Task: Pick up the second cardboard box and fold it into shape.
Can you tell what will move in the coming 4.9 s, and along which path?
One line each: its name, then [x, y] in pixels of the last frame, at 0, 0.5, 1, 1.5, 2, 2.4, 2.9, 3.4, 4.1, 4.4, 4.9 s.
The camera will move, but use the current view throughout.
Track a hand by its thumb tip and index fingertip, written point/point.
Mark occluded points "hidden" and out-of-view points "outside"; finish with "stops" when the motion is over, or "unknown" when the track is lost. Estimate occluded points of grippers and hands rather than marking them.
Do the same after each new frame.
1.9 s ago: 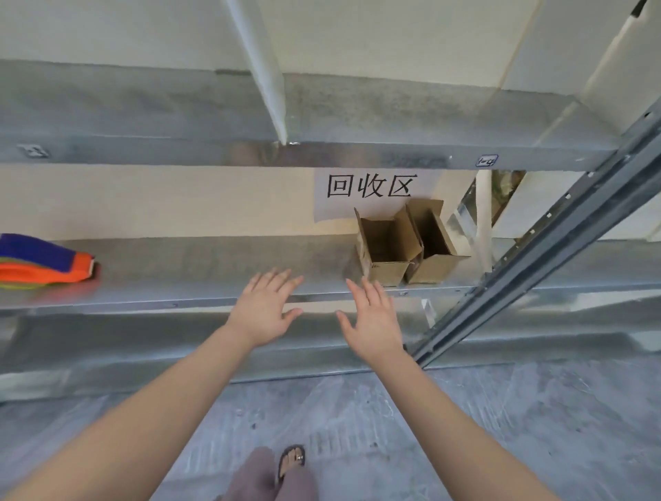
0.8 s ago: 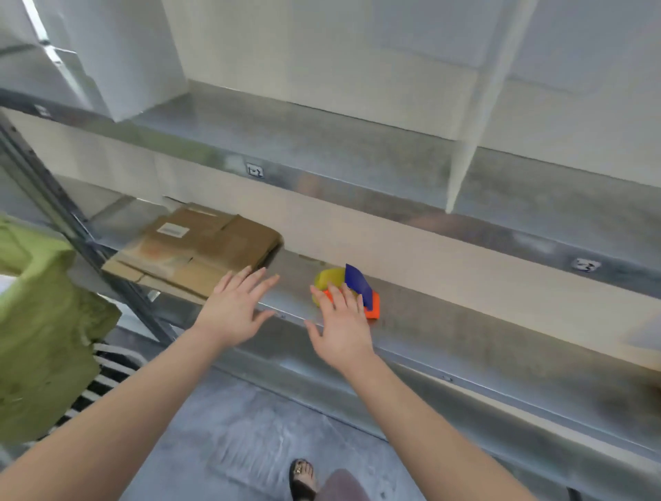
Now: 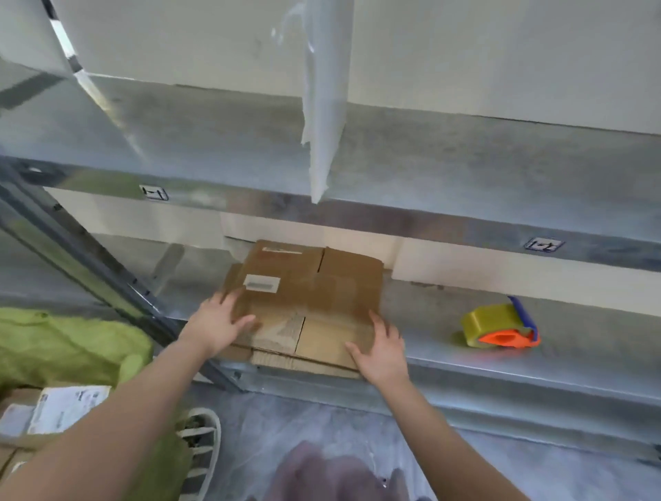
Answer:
brown cardboard box with barcode labels: [308, 304] [307, 306] [319, 310] [412, 307] [581, 347] [620, 346] [618, 346] [639, 351] outside outside outside
left hand: [254, 312]/[240, 285] [249, 312]/[233, 286] [249, 321]/[254, 284] [352, 341]/[350, 290] [568, 391]/[541, 313] [614, 352]/[566, 312] [659, 367]/[589, 309] outside/[635, 302] outside outside outside
right hand: [347, 340]/[371, 311] [354, 339]/[375, 311] [378, 347]/[398, 318] [500, 366]/[526, 329] outside outside outside outside outside outside outside

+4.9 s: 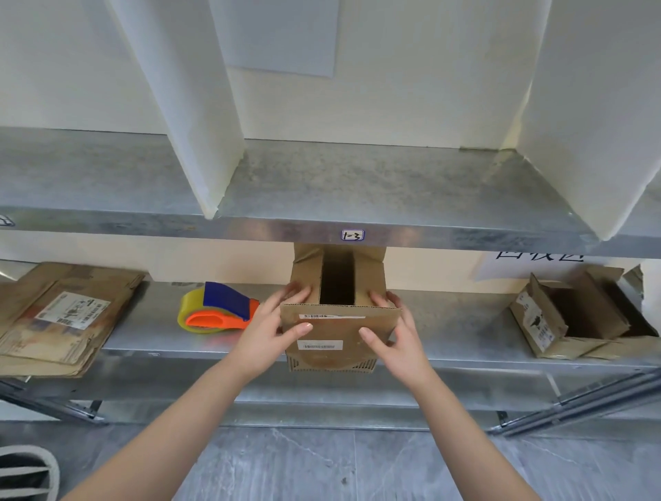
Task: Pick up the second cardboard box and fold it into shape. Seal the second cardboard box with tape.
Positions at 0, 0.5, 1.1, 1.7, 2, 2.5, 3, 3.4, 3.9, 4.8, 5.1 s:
brown cardboard box with barcode labels: [336, 310] [335, 312] [337, 314] [329, 311] [335, 316] [346, 326] [325, 358] [331, 339] [334, 329] [345, 329] [345, 329]
left hand: [311, 320]/[311, 289] [312, 308]/[293, 279] [315, 293]/[296, 253] [309, 299]/[304, 272] [315, 305]/[309, 270] [324, 324]/[319, 284] [306, 360]/[300, 318] [312, 344]/[299, 303] [315, 335]/[304, 298] [275, 341]/[268, 312] [212, 339]/[213, 309]
right hand: [358, 326]/[368, 294] [364, 308]/[386, 279] [361, 313]/[394, 260] [355, 299]/[361, 269] [364, 307]/[372, 276] [376, 326]/[382, 290] [352, 357]/[356, 319] [357, 328]/[363, 305] [354, 336]/[369, 299] [294, 339]/[294, 302] [229, 344]/[230, 307]

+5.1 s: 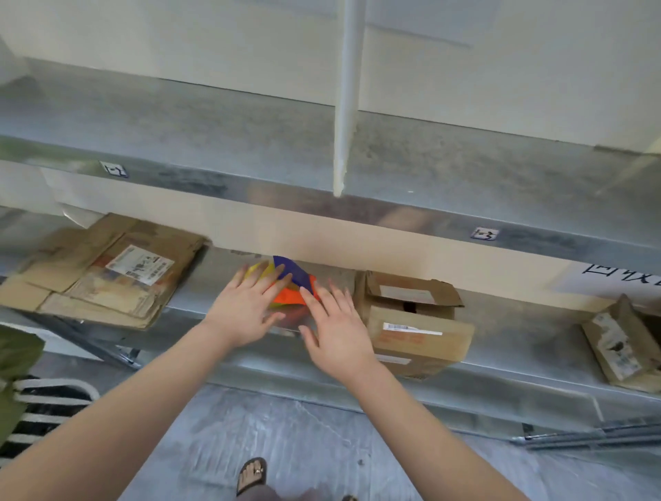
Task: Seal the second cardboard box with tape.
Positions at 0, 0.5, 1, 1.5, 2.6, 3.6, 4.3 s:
orange and blue tape dispenser: [284, 282] [283, 279] [281, 281] [259, 278] [259, 317] [314, 401] [348, 337]
left hand: [283, 315]/[282, 284] [276, 288]/[282, 257] [268, 297]/[281, 267] [247, 292]/[262, 266] [242, 320]/[265, 299] [282, 419]/[309, 376] [323, 353]/[353, 309]
right hand: [304, 324]/[304, 286] [313, 315]/[328, 287] [318, 323]/[332, 295] [318, 314]/[331, 288] [311, 350]/[305, 331] [365, 396]/[355, 399] [440, 352]/[435, 357]

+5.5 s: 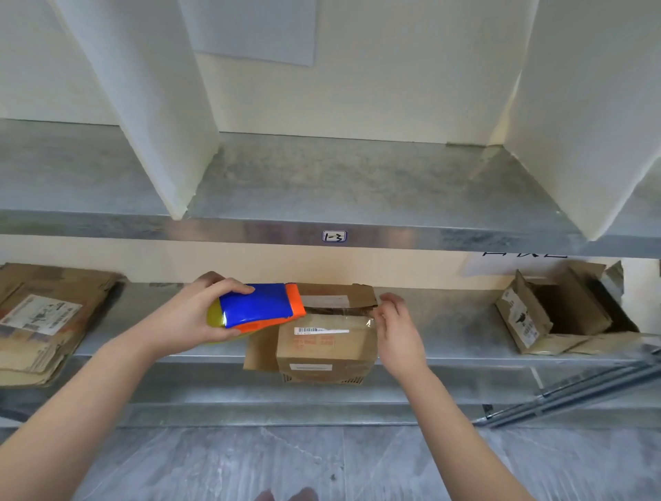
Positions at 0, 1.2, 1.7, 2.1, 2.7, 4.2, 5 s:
orange and blue tape dispenser: [255, 308] [272, 291] [302, 311] [322, 315] [306, 303] [307, 302] [299, 304]
left hand: [241, 334]/[254, 291] [262, 314]/[275, 271] [291, 335]/[312, 287] [304, 327]/[334, 295] [295, 321]/[312, 284] [297, 319]/[313, 279] [287, 327]/[308, 288]
right hand: [380, 313]/[375, 314] [391, 294]/[387, 300] [430, 311]/[425, 321] [424, 324]/[418, 334] [406, 312]/[401, 316] [383, 359]/[370, 321] [339, 354]/[352, 298]

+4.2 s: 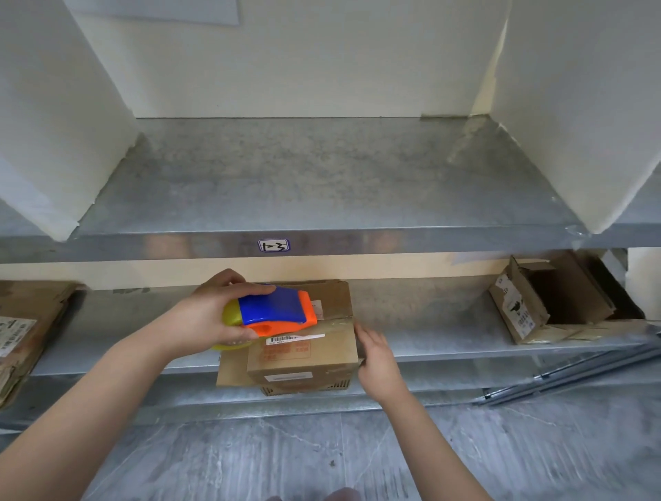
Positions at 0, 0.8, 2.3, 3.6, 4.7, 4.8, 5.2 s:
brown cardboard box with barcode labels: [303, 341] [296, 344] [279, 334] [272, 333] [263, 333] stops
orange and blue tape dispenser: [268, 313] [254, 319] [149, 320] [152, 333] [156, 346] [150, 338] [133, 326]
left hand: [259, 332]/[274, 286] [244, 345]/[264, 299] [129, 347]/[152, 293] [132, 360]/[148, 312] [155, 356]/[181, 325] [144, 360]/[167, 327] [124, 344]/[142, 306]
right hand: [366, 362]/[351, 320] [312, 365]/[327, 299] [298, 361]/[315, 298] [295, 363]/[313, 297] [286, 362]/[309, 298] stops

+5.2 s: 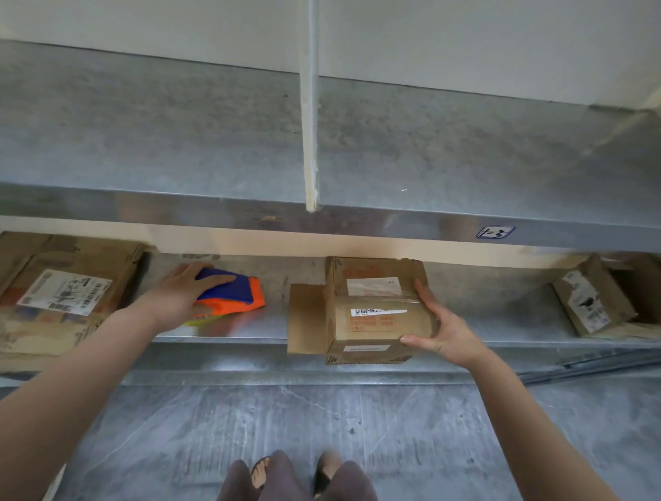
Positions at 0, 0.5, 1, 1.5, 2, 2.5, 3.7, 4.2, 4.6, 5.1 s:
brown cardboard box with barcode labels: [375, 311] [380, 312] [384, 313] [383, 318] [378, 336] [384, 338] [376, 293] [376, 302] stops
left hand: [215, 311]/[230, 275] [369, 330]/[351, 282] [373, 332]/[349, 285] [360, 335]/[355, 269] [358, 367]/[347, 305] [375, 376]/[350, 327] [359, 328]/[354, 294] [343, 335]/[332, 288] [210, 330]/[198, 293] [212, 309]/[209, 261]
right hand: [400, 341]/[411, 280] [403, 341]/[419, 280] [405, 334]/[424, 287] [414, 335]/[435, 304] [376, 364]/[413, 329] [394, 397]/[404, 321] [398, 328]/[409, 296] [398, 329]/[400, 293] [266, 338]/[269, 298] [271, 325]/[284, 288]

